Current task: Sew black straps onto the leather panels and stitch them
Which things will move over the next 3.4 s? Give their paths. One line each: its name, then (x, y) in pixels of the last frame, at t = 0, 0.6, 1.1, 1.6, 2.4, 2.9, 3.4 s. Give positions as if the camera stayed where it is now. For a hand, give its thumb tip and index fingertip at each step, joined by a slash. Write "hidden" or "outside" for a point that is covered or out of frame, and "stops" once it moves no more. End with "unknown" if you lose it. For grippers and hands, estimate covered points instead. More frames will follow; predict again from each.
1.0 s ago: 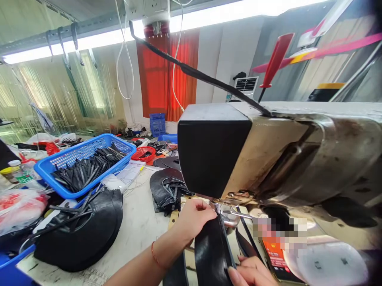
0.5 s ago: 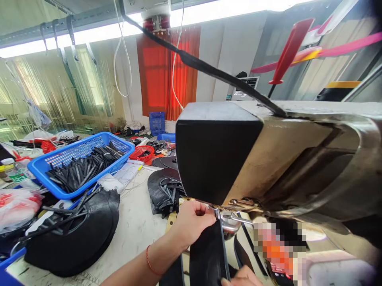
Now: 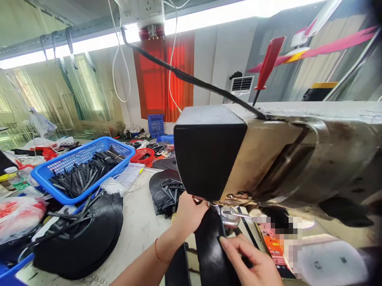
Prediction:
black U-shaped leather panel: (214, 248) (226, 285) (226, 255) (219, 261) (223, 279) stops
thin black strap: hidden hidden hidden (252, 257) (262, 246) (262, 248) (258, 245)
left hand: (208, 199)/(208, 198) (217, 238)/(213, 236) (215, 242)/(213, 238) (196, 229)/(189, 221) (222, 246)/(219, 231) (223, 246)/(219, 235) (222, 244)/(219, 236)
right hand: (222, 240)/(221, 251) (221, 242)/(217, 250) (257, 250)/(245, 247) (252, 261)/(255, 266) (235, 241)/(231, 231) (227, 241)/(229, 235) (224, 240)/(224, 235)

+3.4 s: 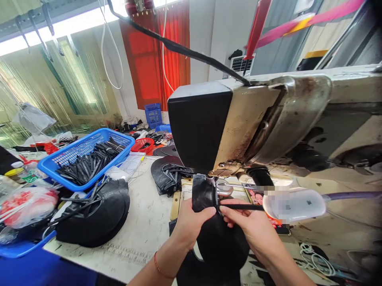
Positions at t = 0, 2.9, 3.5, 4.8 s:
black U-shaped leather panel: (219, 234) (217, 215) (214, 210) (225, 218)
thin black strap: (248, 207) hidden (226, 200) (247, 206)
left hand: (217, 209)/(215, 204) (222, 231)/(215, 213) (211, 212)/(208, 194) (211, 199)/(211, 196)

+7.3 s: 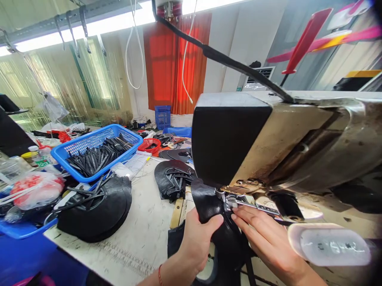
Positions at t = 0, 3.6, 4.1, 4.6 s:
black U-shaped leather panel: (220, 222) (221, 219) (218, 217) (216, 213)
short black leather strap: (234, 213) (237, 227) (230, 221) (223, 216)
left hand: (226, 217)/(220, 201) (224, 215)/(217, 188) (224, 211)/(217, 191) (221, 209)/(220, 205)

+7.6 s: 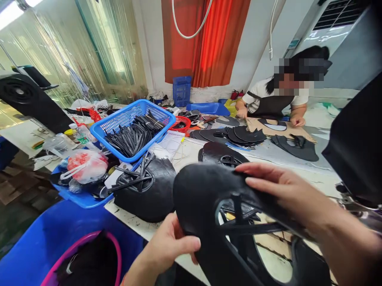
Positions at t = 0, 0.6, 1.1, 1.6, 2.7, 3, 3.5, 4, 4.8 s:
black leather panel with crossed straps: (233, 218) (232, 222) (234, 199) (234, 199) (234, 199) (234, 199) hidden hidden hidden
stack of strapped black leather panels: (224, 159) (224, 159) (227, 165) hidden (231, 161) (233, 156) (248, 166) (226, 182) (218, 180)
left hand: (204, 243)/(204, 231) (218, 160)/(207, 156) (215, 154)/(201, 149) unknown
right hand: (242, 181)/(233, 173) (254, 219)/(250, 215) unknown

